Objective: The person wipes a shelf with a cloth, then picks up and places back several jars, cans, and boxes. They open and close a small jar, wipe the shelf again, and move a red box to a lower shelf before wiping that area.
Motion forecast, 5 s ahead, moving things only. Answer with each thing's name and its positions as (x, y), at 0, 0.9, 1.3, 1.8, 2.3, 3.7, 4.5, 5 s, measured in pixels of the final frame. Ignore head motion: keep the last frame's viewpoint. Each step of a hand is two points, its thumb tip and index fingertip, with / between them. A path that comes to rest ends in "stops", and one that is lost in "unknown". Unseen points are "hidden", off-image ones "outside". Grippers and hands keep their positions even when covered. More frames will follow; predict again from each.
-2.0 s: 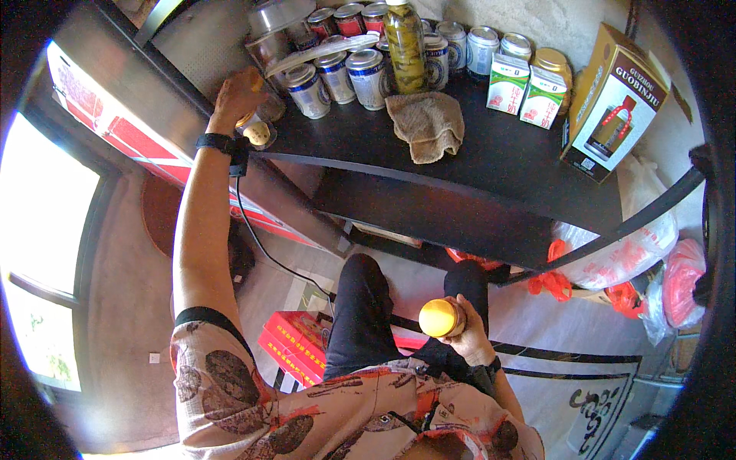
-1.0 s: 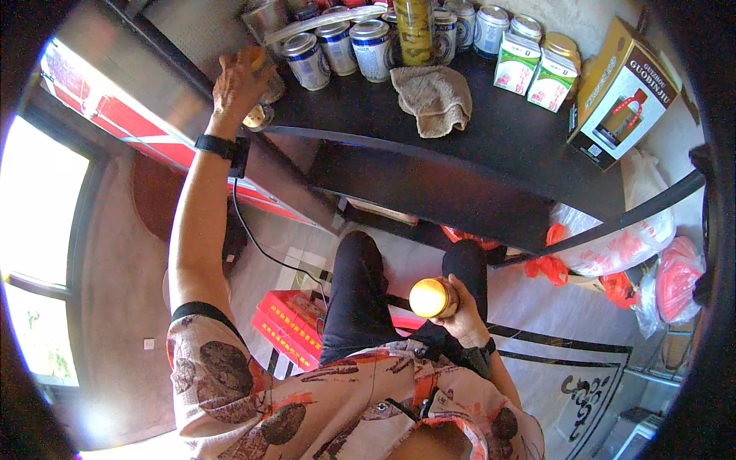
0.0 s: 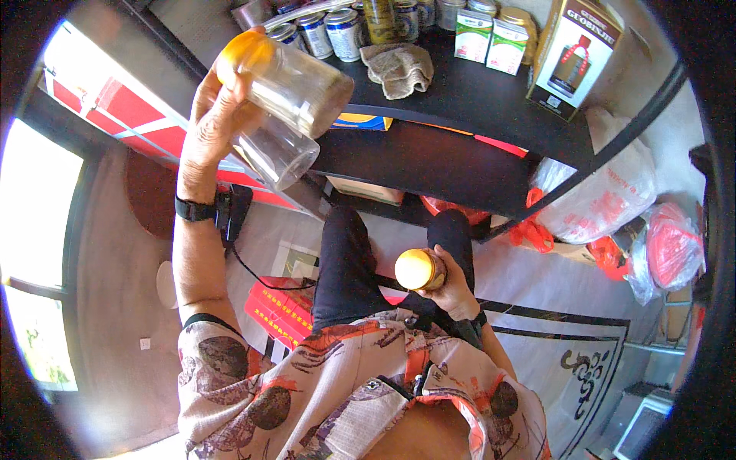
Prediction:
small labeled jar with gold lid: (420, 270) (436, 280) (419, 275) (422, 269) (419, 268) (345, 204) (262, 65) (262, 62)
clear jar with orange lid: (287, 83) (274, 96) (242, 64) (252, 60) (252, 61) (240, 45) stops
small labeled jar with gold lid: (274, 147) (258, 154) (234, 97) (242, 84) (234, 75) stops
left hand: (241, 75)/(252, 40) (278, 95)/(262, 52) (248, 55)/(229, 41) (256, 52)/(239, 40) (261, 47)/(247, 32) (363, 233)/(332, 168) (279, 76)/(240, 64) (272, 85)/(260, 82)
right hand: (439, 246)/(423, 253) (454, 257)/(434, 264) (440, 252)/(422, 259) (441, 250)/(424, 257) (438, 250)/(421, 257) (403, 214)/(379, 198) (446, 243)/(417, 237) (433, 245)/(407, 240)

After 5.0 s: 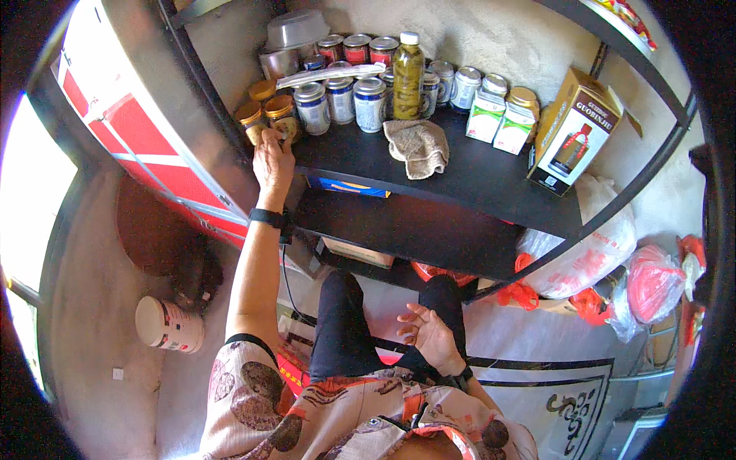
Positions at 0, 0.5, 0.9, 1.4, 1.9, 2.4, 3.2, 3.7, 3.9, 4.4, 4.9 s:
brown cloth: (417, 146) (423, 146) (446, 169) (493, 187) (421, 174) (419, 171) (359, 163) (427, 171) (437, 225) (287, 147) (417, 217)
left hand: (287, 142)/(277, 137) (415, 162)/(410, 140) (449, 188)/(454, 176) (493, 207)/(505, 194) (418, 191)/(431, 182) (416, 187)/(422, 177) (357, 179)/(364, 168) (424, 189)/(437, 182) (419, 237)/(433, 226) (294, 173)/(294, 156) (404, 226)/(413, 220)
right hand: (434, 312)/(409, 307) (429, 312)/(408, 305) (439, 317)/(419, 310) (441, 313)/(420, 307) (455, 319)/(439, 312) (451, 315)/(433, 309) (448, 312)/(430, 306) (445, 310)/(430, 302) (445, 312)/(431, 304) (443, 310)/(438, 304) (434, 316)/(434, 312)

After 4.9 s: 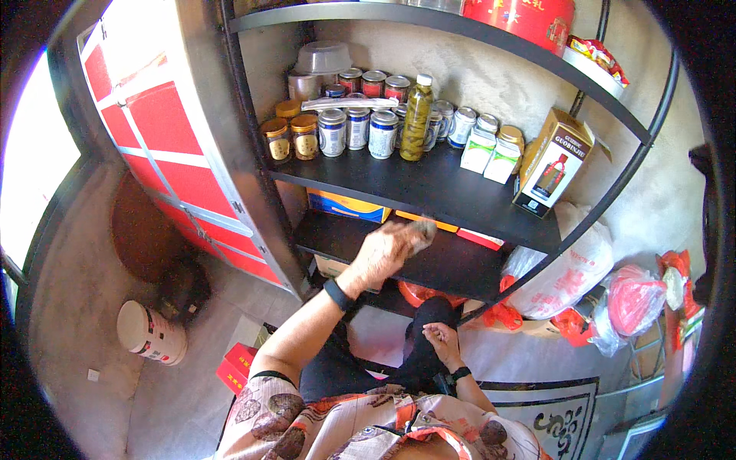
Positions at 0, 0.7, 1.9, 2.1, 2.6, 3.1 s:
brown cloth: (417, 235) (349, 304) (312, 333) (302, 335) (282, 339) (285, 337)
left hand: (407, 241)/(415, 236) (342, 290)/(353, 289) (296, 319)/(312, 316) (284, 323)/(299, 319) (266, 333)/(277, 325) (268, 332)/(281, 324)
right hand: (426, 331)/(425, 328) (437, 344)/(439, 339) (364, 84)/(367, 77) (351, 75)/(349, 77) (350, 67)/(346, 71) (343, 70)/(337, 74)

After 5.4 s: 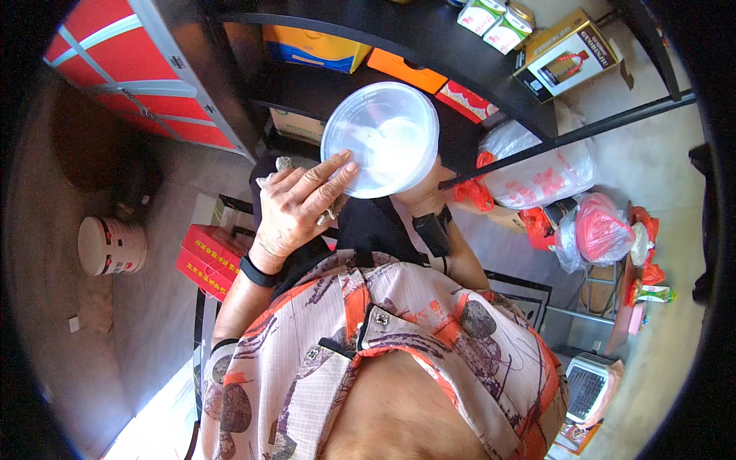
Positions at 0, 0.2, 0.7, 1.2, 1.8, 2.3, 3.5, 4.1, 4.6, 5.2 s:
brown cloth: (301, 190) (311, 190) (361, 216) (361, 107) (385, 107) stops
nested clear plastic bowls: (381, 139) (405, 158) (415, 163) (430, 169) (405, 169) (400, 174) (383, 170) (374, 178) (379, 168) (340, 7)
left hand: (339, 197)/(355, 166) (353, 200)/(378, 175) (381, 214)/(399, 178) (371, 87)/(362, 82) (406, 173)/(381, 123) (389, 174)/(365, 131) (324, 142)/(330, 138) (350, 144)/(347, 141) (371, 151)/(355, 128) (290, 49)/outside
right hand: (407, 144)/(384, 115) (467, 144)/(411, 126) (430, 159)/(406, 142) (467, 167)/(437, 151) (415, 160)/(413, 135) (422, 178)/(408, 135) (445, 158)/(399, 140) (418, 166)/(379, 155) (391, 169)/(390, 155) (407, 166)/(390, 137)

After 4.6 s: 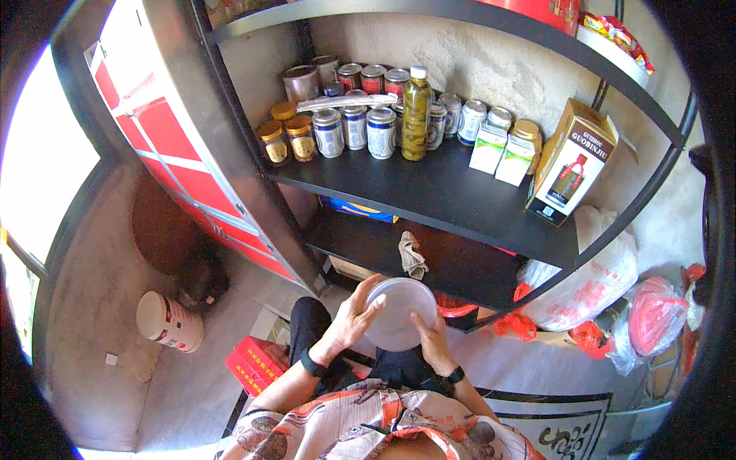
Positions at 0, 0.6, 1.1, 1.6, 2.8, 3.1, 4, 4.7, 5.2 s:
brown cloth: (412, 254) (412, 254) (412, 254) (412, 254) (412, 254) (412, 254) (414, 253) (323, 219) (358, 229)
nested clear plastic bowls: (399, 314) (337, 194) (315, 44) (318, 55) (320, 57) stops
left hand: (387, 302)/(379, 280) (307, 229)/(296, 174) (295, 63)/(301, 30) (308, 71)/(308, 41) (310, 78)/(317, 40) (316, 73)/(318, 38) (417, 257)/(415, 243) (334, 233)/(334, 223) (357, 247)/(367, 236)
right hand: (412, 314)/(415, 300) (420, 314)/(413, 285) (409, 334)/(395, 326) (408, 332)/(395, 324) (413, 328)/(398, 322) (413, 328)/(399, 321) (414, 344)/(407, 336) (427, 343)/(421, 336) (433, 358)/(429, 349)

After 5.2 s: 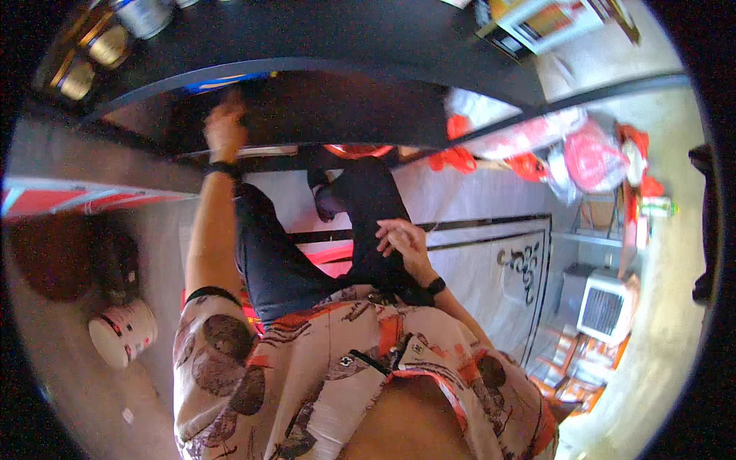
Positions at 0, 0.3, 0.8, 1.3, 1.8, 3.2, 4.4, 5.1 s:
brown cloth: (232, 106) (247, 109) (311, 136) (266, 88) (410, 100) (331, 116) (344, 250) (365, 234)
left hand: (239, 127)/(246, 109) (256, 132)/(258, 116) (308, 132)/(313, 109) (270, 109)/(265, 99) (386, 117)/(407, 109) (309, 138)/(325, 129) (334, 259)/(329, 248) (184, 161)/(165, 146)
right hand: (390, 235)/(380, 224) (392, 230)/(381, 220) (396, 224)/(384, 216) (399, 226)/(387, 219) (409, 225)/(399, 218) (426, 226)/(420, 218) (358, 238)/(343, 236) (389, 233)/(377, 214)

